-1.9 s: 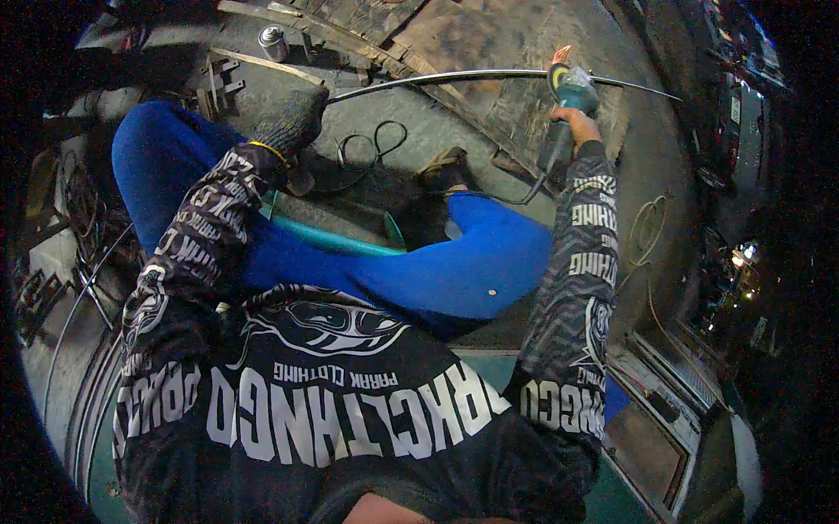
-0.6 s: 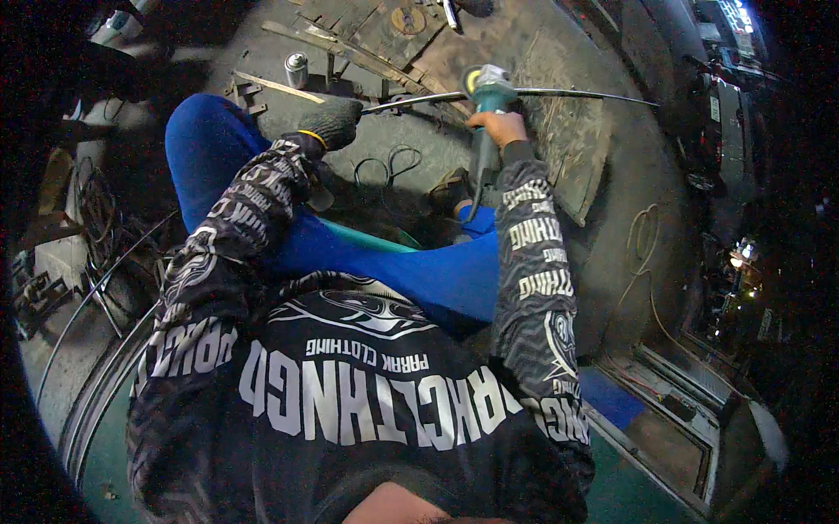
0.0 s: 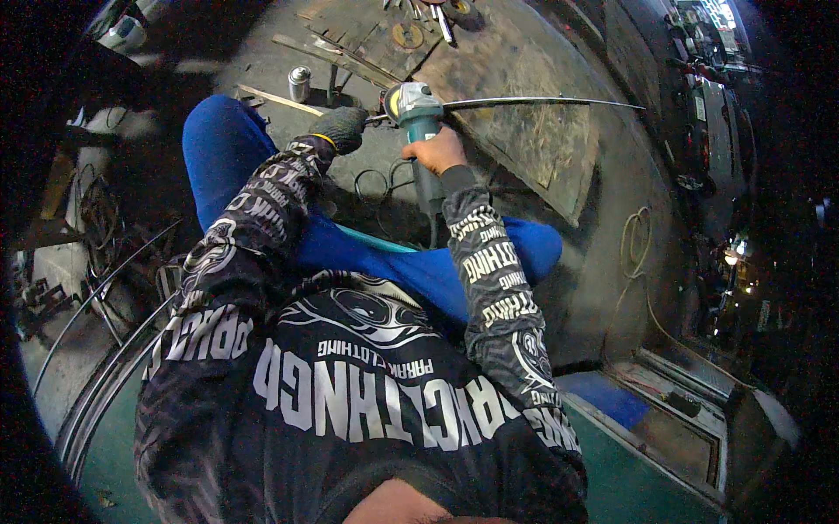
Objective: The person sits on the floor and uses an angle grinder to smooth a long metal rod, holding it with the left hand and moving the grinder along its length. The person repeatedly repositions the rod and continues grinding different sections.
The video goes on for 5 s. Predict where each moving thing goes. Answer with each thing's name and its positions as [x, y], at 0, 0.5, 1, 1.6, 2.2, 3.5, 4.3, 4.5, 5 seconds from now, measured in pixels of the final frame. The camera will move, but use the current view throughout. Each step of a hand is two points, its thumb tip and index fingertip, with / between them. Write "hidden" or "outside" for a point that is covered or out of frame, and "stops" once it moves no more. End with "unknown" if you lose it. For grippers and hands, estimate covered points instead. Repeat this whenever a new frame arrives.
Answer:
teal angle grinder: [422, 131] [504, 117] [566, 111] [541, 116] [450, 127] [433, 136] [538, 118] [556, 114] [560, 104]
left hand: [350, 133]/[354, 127] [356, 122]/[356, 119] [363, 118]/[362, 114] [356, 129]/[360, 119] [354, 130]/[357, 125] [364, 131]/[359, 131] [371, 123]/[363, 127] stops
right hand: [404, 152]/[440, 132] [490, 125]/[506, 128] [554, 108]/[554, 110] [531, 118]/[527, 116] [432, 142]/[458, 135] [418, 155]/[443, 145] [526, 125]/[520, 123] [543, 117]/[543, 117] [544, 107]/[547, 109]

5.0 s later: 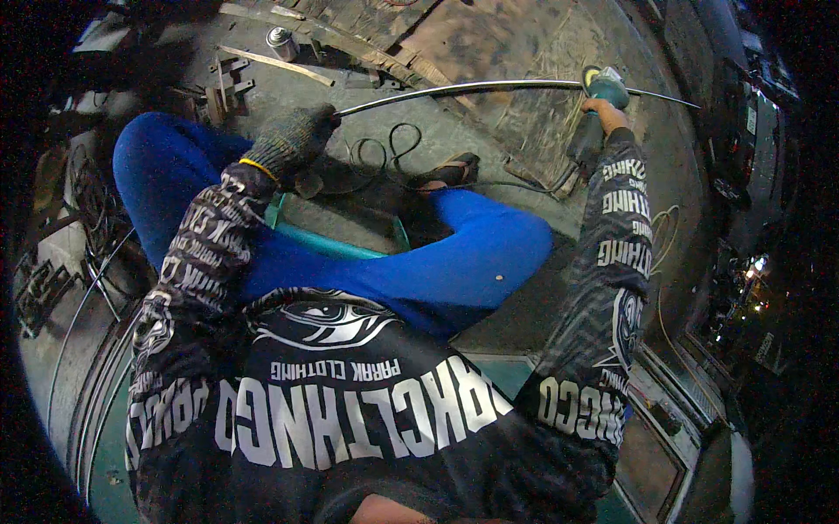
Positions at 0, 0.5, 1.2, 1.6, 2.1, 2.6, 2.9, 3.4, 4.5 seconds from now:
teal angle grinder: [600, 105] [511, 126] [395, 140] [418, 137] [519, 128] [590, 116] [607, 113] [542, 116] [404, 138]
long shiny metal rod: [501, 85] [501, 98] [499, 100] [501, 104] [501, 101] [503, 85] [501, 86] [488, 96] [499, 107]
right hand: [580, 106]/[583, 106] [484, 133]/[503, 131] [368, 175]/[408, 150] [394, 166]/[437, 147] [491, 136]/[515, 132] [576, 115]/[573, 111] [592, 105]/[590, 104] [519, 122]/[522, 117] [378, 167]/[416, 150]

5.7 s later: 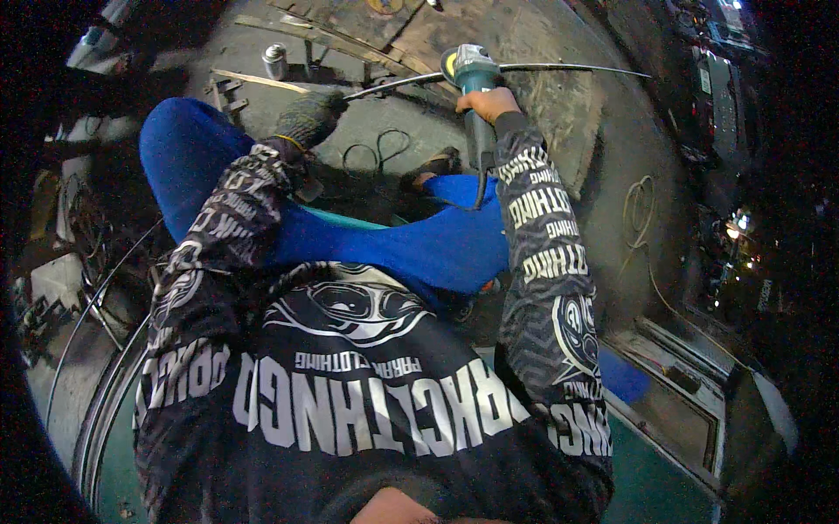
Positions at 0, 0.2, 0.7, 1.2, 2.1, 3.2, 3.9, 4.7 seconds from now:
teal angle grinder: [477, 94] [506, 89] [557, 80] [558, 73] [421, 100] [512, 95] [566, 76] [539, 112]
long shiny metal rod: [492, 68] [487, 66] [479, 60] [480, 60] [483, 69] [484, 68] [476, 54] [498, 67]
left hand: [340, 109]/[338, 109] [341, 104]/[339, 105] [346, 102]/[344, 98] [344, 105]/[348, 96] [335, 110]/[337, 110] [341, 103]/[341, 100] [338, 98]/[336, 89] [354, 102]/[347, 97]
right hand: [458, 107]/[483, 105] [482, 95]/[498, 95] [545, 83]/[543, 83] [546, 79]/[543, 78] [403, 119]/[429, 111] [500, 103]/[495, 101] [553, 70]/[550, 74] [539, 100]/[533, 101]

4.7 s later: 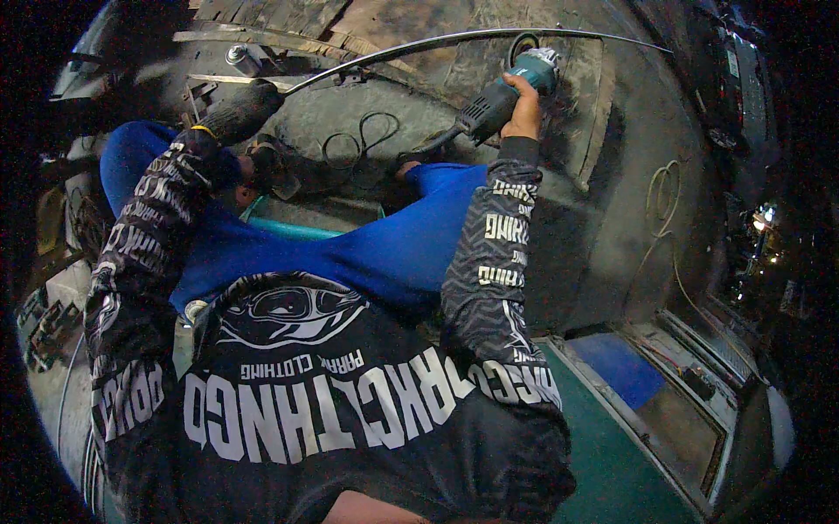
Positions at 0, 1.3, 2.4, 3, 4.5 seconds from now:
teal angle grinder: [514, 89] [545, 60] [433, 71] [333, 98] [514, 59]
long shiny metal rod: [459, 37] [451, 36] [435, 36] [437, 31] [453, 27]
left hand: [283, 107]/[281, 100] [278, 114]/[272, 109] [266, 115]/[266, 110] [260, 110]/[263, 105] [268, 104]/[271, 98]
right hand: [511, 74]/[506, 75] [533, 59]/[539, 63] [407, 90]/[443, 87] [309, 128]/[355, 97] [484, 70]/[484, 68]

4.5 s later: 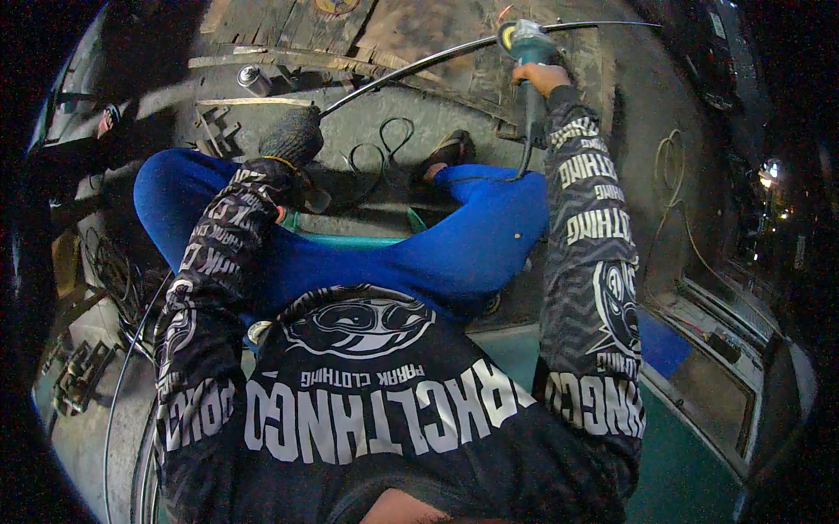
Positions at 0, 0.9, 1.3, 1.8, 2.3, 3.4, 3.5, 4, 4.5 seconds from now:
teal angle grinder: [534, 68] [570, 45] [537, 59] [460, 79] [399, 106] [460, 77] [481, 67] [555, 38] [518, 44]
long shiny metal rod: [478, 43] [474, 43] [467, 45] [465, 51] [470, 51] [481, 40] [478, 39] [461, 37] [456, 46]
right hand: [509, 81]/[506, 78] [552, 45]/[553, 48] [515, 65]/[523, 65] [440, 94]/[467, 90] [376, 135]/[413, 113] [436, 95]/[472, 87] [459, 79]/[491, 75] [538, 39]/[545, 45] [500, 52]/[514, 51]

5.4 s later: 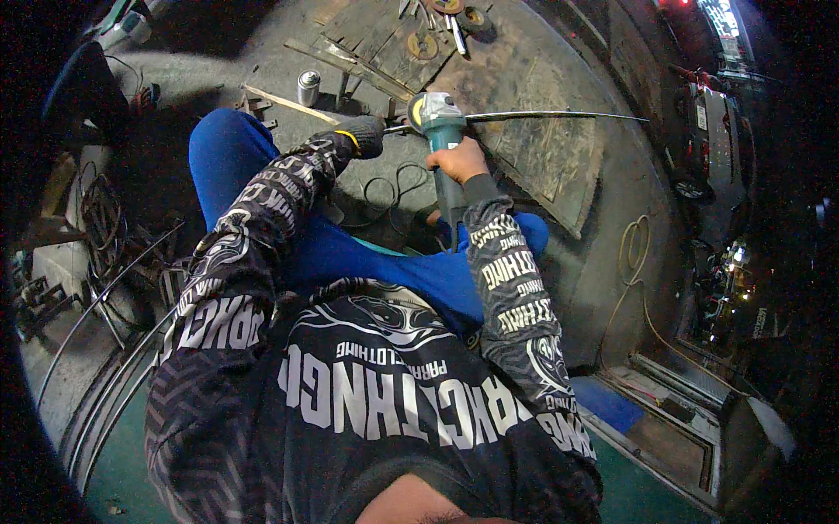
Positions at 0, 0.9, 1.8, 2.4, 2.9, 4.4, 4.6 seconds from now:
teal angle grinder: [444, 141] [521, 136] [578, 131] [550, 132] [488, 131] [552, 134] [569, 131]
right hand: [431, 161]/[453, 151] [501, 145]/[512, 143] [572, 129]/[569, 131] [533, 134]/[530, 133] [471, 142]/[491, 142] [539, 140]/[531, 139] [555, 135]/[555, 133]

